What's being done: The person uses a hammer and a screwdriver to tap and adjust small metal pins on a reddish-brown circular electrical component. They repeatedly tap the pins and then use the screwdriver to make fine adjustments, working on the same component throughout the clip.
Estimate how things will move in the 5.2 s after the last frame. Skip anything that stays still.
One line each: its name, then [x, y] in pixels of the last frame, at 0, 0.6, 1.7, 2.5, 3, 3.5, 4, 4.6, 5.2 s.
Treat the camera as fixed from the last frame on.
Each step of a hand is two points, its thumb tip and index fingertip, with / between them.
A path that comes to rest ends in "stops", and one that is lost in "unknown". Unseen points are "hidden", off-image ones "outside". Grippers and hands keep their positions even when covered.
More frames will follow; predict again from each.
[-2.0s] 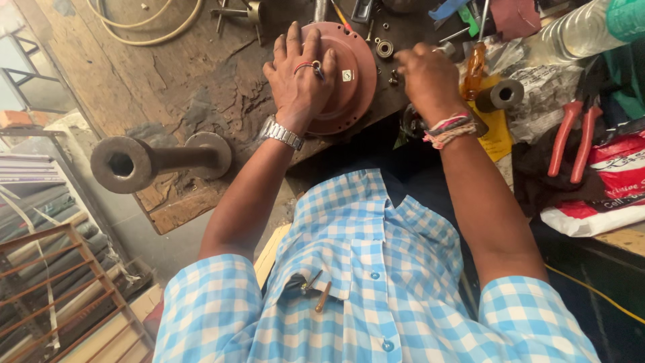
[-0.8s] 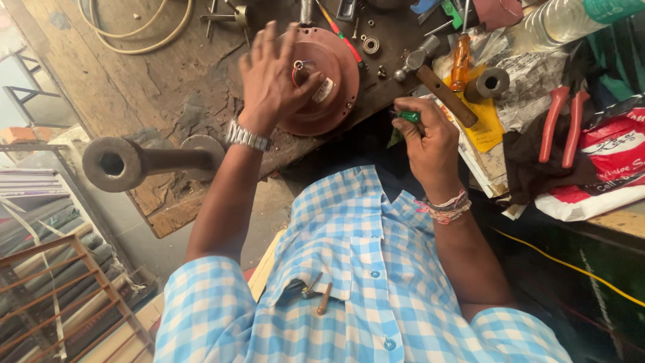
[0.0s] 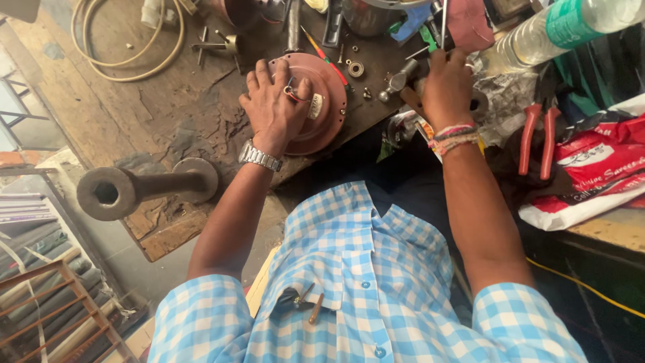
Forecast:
orange-handled screwdriver: [443, 40] [475, 36] [320, 87] [291, 83] [313, 73] [292, 52] [352, 80] [523, 76] [437, 40]
left hand: [306, 84]/[282, 60] [304, 85]/[279, 62] [304, 85]/[278, 61] [304, 85]/[278, 62] [303, 85]/[281, 62] [307, 95]/[289, 64] [305, 89]/[288, 58] [314, 89]/[296, 57] [313, 90]/[293, 60]
right hand: [429, 80]/[435, 55] [474, 55]/[501, 5] [399, 56]/[383, 61] [373, 79]/[354, 93] [376, 37]/[364, 47] [328, 78]/[323, 78] [337, 75]/[340, 71] [501, 87]/[511, 69] [415, 79]/[417, 62]

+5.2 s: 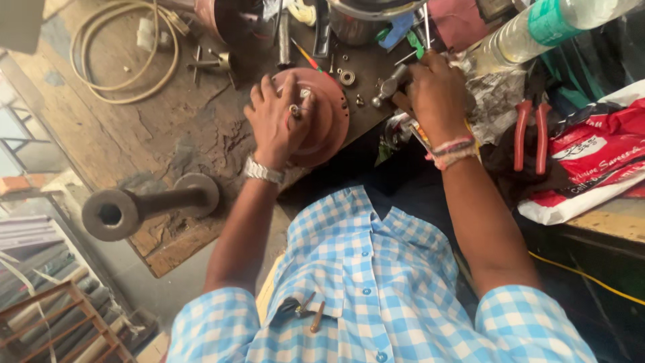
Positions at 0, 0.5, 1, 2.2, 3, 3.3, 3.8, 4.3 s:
orange-handled screwdriver: [428, 48] [411, 71] stops
small green screwdriver: [415, 53] hidden hidden [353, 125] [371, 111] [368, 117] [362, 126] [382, 113]
left hand: [314, 98]/[294, 71] [326, 108]/[311, 72] [325, 105]/[310, 73] [317, 103]/[308, 79] stops
right hand: [412, 85]/[414, 69] [385, 62]/[382, 56] [388, 72]/[382, 62] [358, 130]/[358, 117] [366, 114]/[369, 99] [352, 139]/[347, 128] [358, 132]/[358, 119] [378, 116]/[379, 105]

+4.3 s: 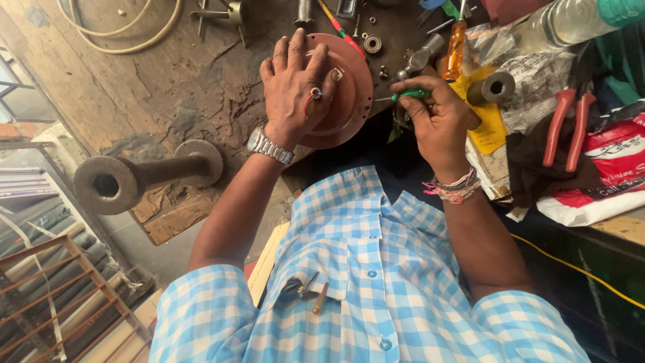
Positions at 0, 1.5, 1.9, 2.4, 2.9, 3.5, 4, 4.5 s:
small green screwdriver: [408, 95] [439, 24] stops
small metal screw: [384, 76] [383, 74] [369, 108] stops
small metal screw: [383, 69] hidden hidden hidden hidden [375, 89] [372, 74] [302, 40]
left hand: [332, 76]/[323, 46] [332, 78]/[322, 47] [331, 78]/[321, 47] [331, 78]/[320, 47] [332, 75]/[321, 47] [332, 75]/[317, 42] [336, 77]/[285, 27] [336, 77]/[278, 25]
right hand: [401, 96]/[405, 83] [382, 74]/[384, 67] [370, 111]/[374, 105] [370, 114]/[369, 108] [377, 117]/[365, 110] [384, 97]/[381, 84] [375, 77]/[376, 72] [305, 38]/[303, 32]

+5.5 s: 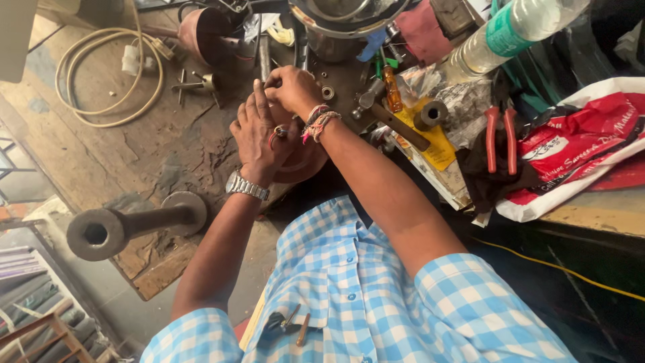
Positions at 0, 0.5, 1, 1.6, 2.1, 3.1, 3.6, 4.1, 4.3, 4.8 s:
orange-handled screwdriver: [391, 86] [391, 86] [391, 86] [391, 86] [391, 86] [391, 86] [391, 86] [386, 64] [416, 53] [283, 28]
left hand: [295, 124]/[255, 81] [299, 119]/[267, 88] [297, 117]/[267, 86] [298, 117]/[267, 88] [298, 116]/[265, 87] [297, 118]/[264, 88] [295, 117]/[258, 90] [297, 117]/[251, 87] [294, 117]/[244, 86] [297, 119]/[246, 83]
right hand: [268, 93]/[270, 86] [320, 147]/[320, 132] [328, 147]/[329, 140] [327, 140]/[335, 137] [324, 139]/[335, 137] [322, 140]/[337, 141] [343, 128]/[357, 130] [384, 85]/[392, 63] [411, 62]/[422, 46] [284, 36]/[277, 6]

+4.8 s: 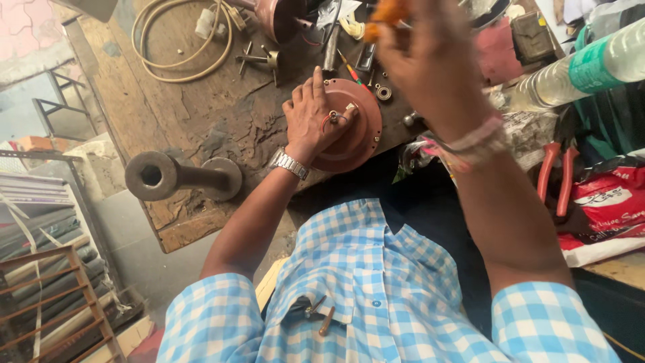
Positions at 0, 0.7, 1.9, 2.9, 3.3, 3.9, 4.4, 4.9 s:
orange-handled screwdriver: [384, 18] [339, 14] [335, 21] [320, 54] [322, 43] [315, 43] [316, 31] [314, 53]
right hand: [384, 26]/outside [332, 28]/outside [323, 34]/outside [312, 59]/[299, 5] [305, 58]/[298, 1] [317, 50]/[307, 31] [299, 41]/outside [302, 47]/[284, 0]

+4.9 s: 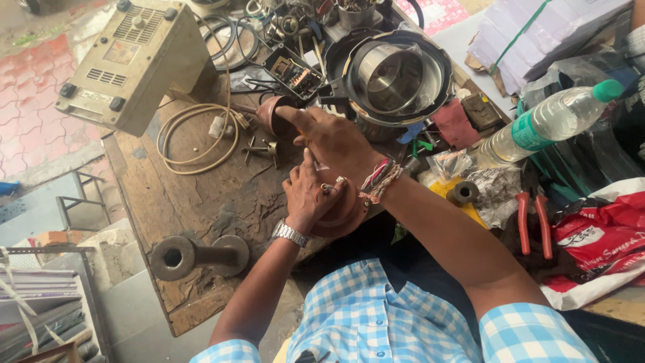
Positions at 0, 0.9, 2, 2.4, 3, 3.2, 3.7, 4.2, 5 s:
orange-handled screwdriver: [305, 141] [309, 144] [311, 145] [312, 146] [304, 134] hidden hidden hidden [321, 123]
small metal screw: [366, 202] [366, 202] [366, 202] [366, 202] [366, 202] [366, 202] [366, 202] [366, 202] [347, 226]
left hand: [344, 185]/[304, 151] [341, 183]/[301, 146] [343, 182]/[304, 146] [343, 181]/[302, 145] [343, 182]/[304, 146] [342, 182]/[304, 146] [343, 183]/[304, 148] [343, 182]/[304, 147] [342, 190]/[317, 141]
right hand: [296, 137]/[282, 108] [307, 128]/[295, 115] [297, 134]/[307, 120] [299, 128]/[301, 118] [304, 130]/[297, 121] [292, 127]/[300, 106] [293, 128]/[311, 109] [290, 124]/[297, 104] [317, 131]/[308, 101]

